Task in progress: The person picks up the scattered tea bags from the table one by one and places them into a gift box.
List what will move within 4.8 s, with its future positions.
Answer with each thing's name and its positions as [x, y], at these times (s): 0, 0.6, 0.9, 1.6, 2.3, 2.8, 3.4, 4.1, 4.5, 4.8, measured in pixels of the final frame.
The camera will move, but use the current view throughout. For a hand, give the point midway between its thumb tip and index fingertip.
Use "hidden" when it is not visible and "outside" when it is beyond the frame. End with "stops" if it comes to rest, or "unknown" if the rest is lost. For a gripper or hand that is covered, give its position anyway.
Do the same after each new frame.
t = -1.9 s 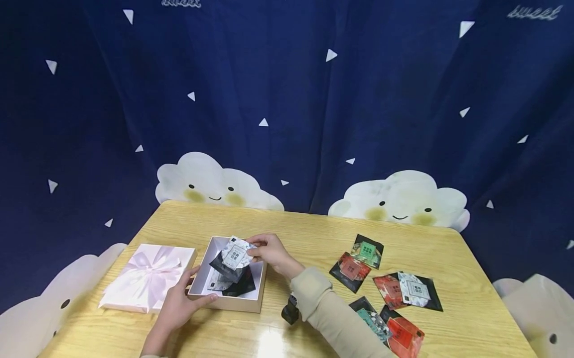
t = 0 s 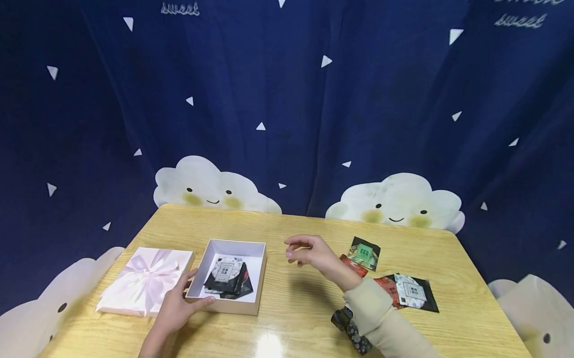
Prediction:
right hand: [289, 248] [318, 249] [334, 249] [375, 256] [405, 265] [415, 278] [418, 286] [429, 280] stops

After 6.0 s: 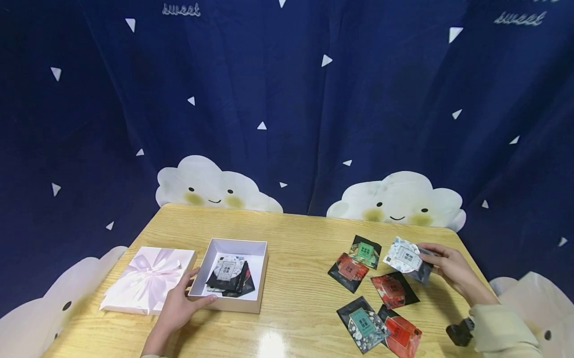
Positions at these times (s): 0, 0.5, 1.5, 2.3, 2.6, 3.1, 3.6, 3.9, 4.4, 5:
white and black tea bag: [408, 260] [396, 252] [363, 245] [330, 236] [319, 235] [298, 234] [279, 242] [264, 248] [241, 259] [229, 273]
right hand: [418, 249] [408, 241] [371, 233] [340, 226] [329, 224] [310, 223] [289, 231] [274, 238] [255, 247] [248, 255]

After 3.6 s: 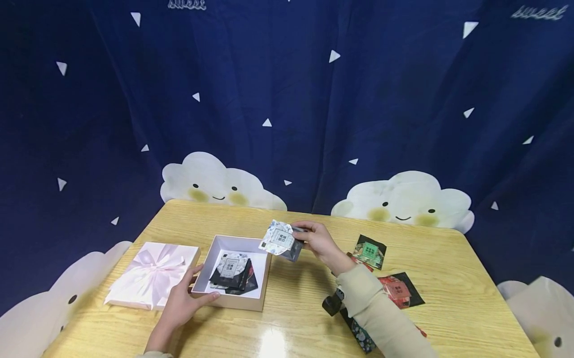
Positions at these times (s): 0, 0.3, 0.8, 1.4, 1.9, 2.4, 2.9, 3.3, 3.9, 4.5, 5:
white and black tea bag: [283, 241] [267, 247] [245, 257] [232, 271] stops
right hand: [293, 230] [278, 236] [259, 245] [252, 253] [260, 257] [278, 256] [294, 250] [305, 248] [328, 248] [353, 254] [371, 260]

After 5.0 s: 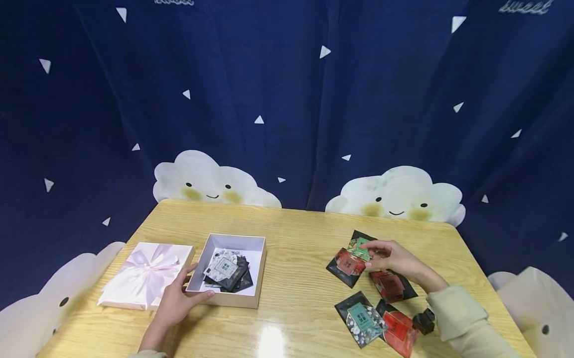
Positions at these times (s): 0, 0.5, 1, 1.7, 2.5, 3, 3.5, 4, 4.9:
red and black tea bag: [392, 284] [392, 284] [392, 284] [393, 283] [393, 282] [396, 279] [398, 273] [392, 265] [373, 251]
right hand: [364, 255] [379, 261] [392, 267] [398, 275] [404, 270] [410, 264] [409, 258] [402, 250] [388, 237]

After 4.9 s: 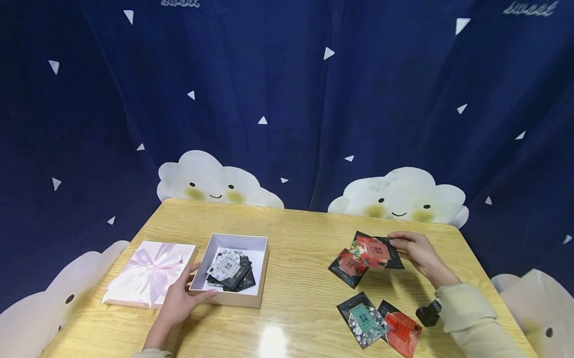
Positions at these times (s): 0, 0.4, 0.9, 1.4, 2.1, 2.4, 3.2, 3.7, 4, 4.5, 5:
red and black tea bag: [377, 251] [366, 247] [350, 242] [331, 236] [308, 231] [296, 229] [259, 240] [240, 250] [232, 259] [225, 268] [225, 268]
right hand: [390, 237] [378, 232] [363, 227] [343, 222] [321, 217] [312, 214] [276, 226] [258, 235] [250, 241] [253, 241] [263, 239]

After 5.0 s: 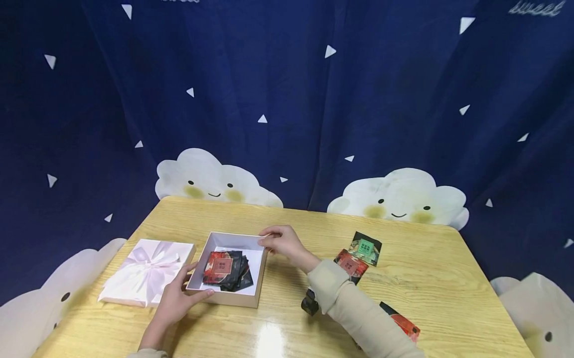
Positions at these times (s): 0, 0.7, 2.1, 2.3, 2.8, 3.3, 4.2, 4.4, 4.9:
green and black tea bag: [365, 249] [365, 249] [365, 249] [365, 249] [366, 243] [369, 242] [377, 243] [377, 242] [376, 236]
right hand: [262, 238] [290, 232] [359, 229] [366, 230] [369, 244] [374, 241] [389, 231] [391, 230] [388, 226]

